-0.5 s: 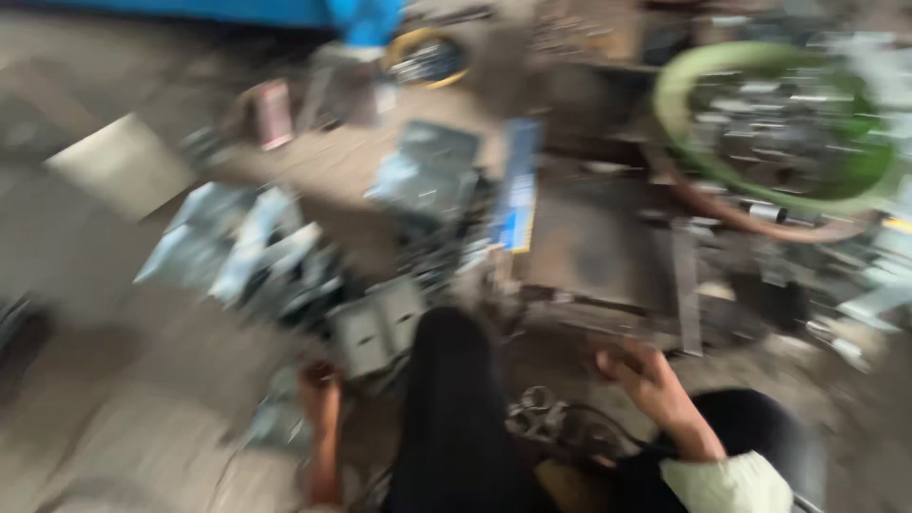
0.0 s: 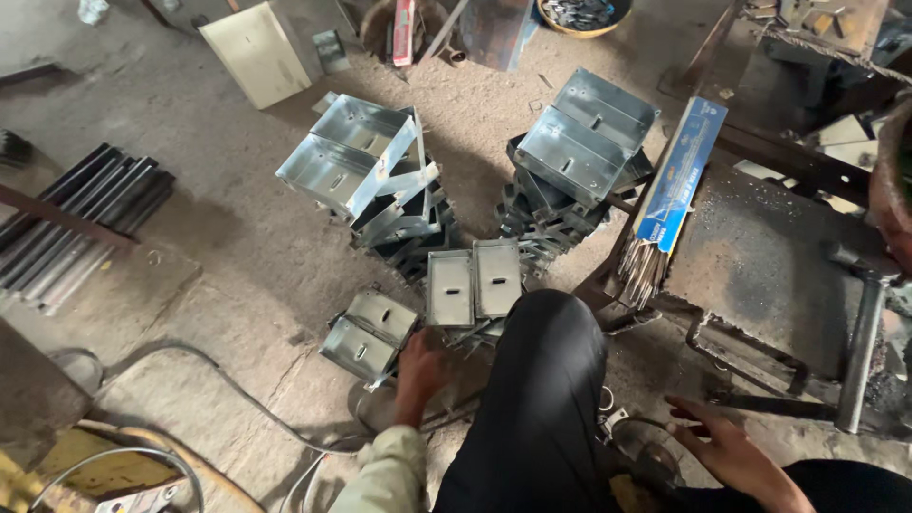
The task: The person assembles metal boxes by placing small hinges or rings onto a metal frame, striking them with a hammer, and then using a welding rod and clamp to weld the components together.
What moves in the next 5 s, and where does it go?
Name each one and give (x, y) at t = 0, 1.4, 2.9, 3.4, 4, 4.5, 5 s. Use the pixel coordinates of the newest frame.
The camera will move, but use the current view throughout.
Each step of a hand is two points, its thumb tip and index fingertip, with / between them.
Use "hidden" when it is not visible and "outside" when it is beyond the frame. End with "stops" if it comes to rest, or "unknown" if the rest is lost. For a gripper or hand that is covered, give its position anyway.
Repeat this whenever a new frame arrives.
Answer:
shallow slotted metal box: hidden (789, 299) (795, 349) (765, 331) (765, 331) (765, 334) (755, 332)
metal ring with hinge strap: hidden hidden outside (791, 415) (800, 356) (754, 339) (747, 342)
steel-handled hammer: (864, 331) (864, 331) (864, 331) (864, 331) (864, 331) (864, 331) (839, 327)
left hand: (450, 366)/(444, 353) (754, 323)/(779, 324) (796, 359)/(803, 339) (787, 391)/(781, 384) (809, 415)/(809, 368) (755, 365)/(759, 351) (742, 399)/(744, 364)
right hand: (670, 425)/(670, 400) (699, 435)/(707, 406) outside (818, 425)/(835, 373) (782, 367)/(773, 365) (746, 346)/(751, 334) (805, 370)/(822, 369)

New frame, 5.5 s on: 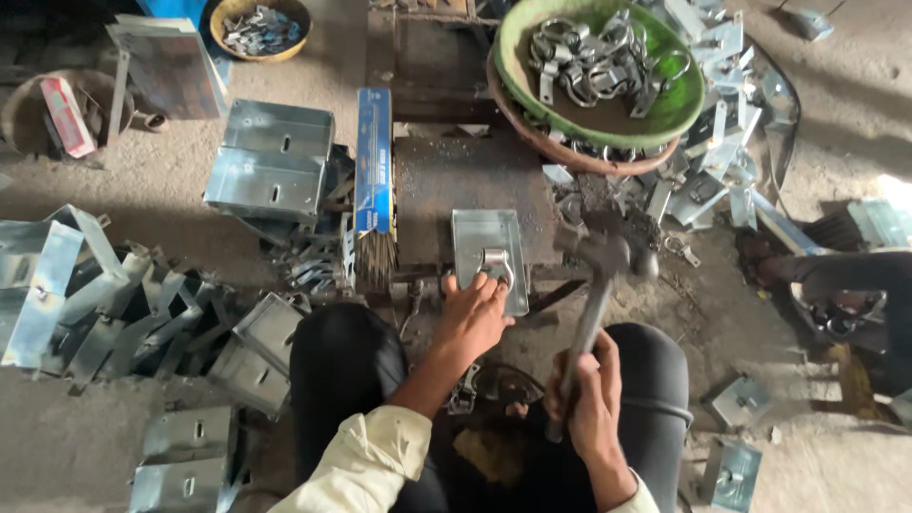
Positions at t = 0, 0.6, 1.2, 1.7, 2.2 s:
shallow slotted metal box: (489, 259) (491, 275) (485, 272) (477, 221) (458, 213)
metal ring with hinge strap: (494, 268) (499, 284) (487, 291) hidden hidden
steel-handled hammer: (590, 313) (718, 409) (519, 304) (567, 304) (517, 265)
left hand: (513, 321)/(504, 288) (511, 332)/(508, 309) (507, 342)/(497, 322) (486, 190)/(465, 217) (472, 152)/(450, 172)
right hand: (573, 362)/(575, 336) (568, 369)/(563, 352) (535, 343)/(547, 303) (555, 335)/(572, 307) (524, 310)/(529, 277)

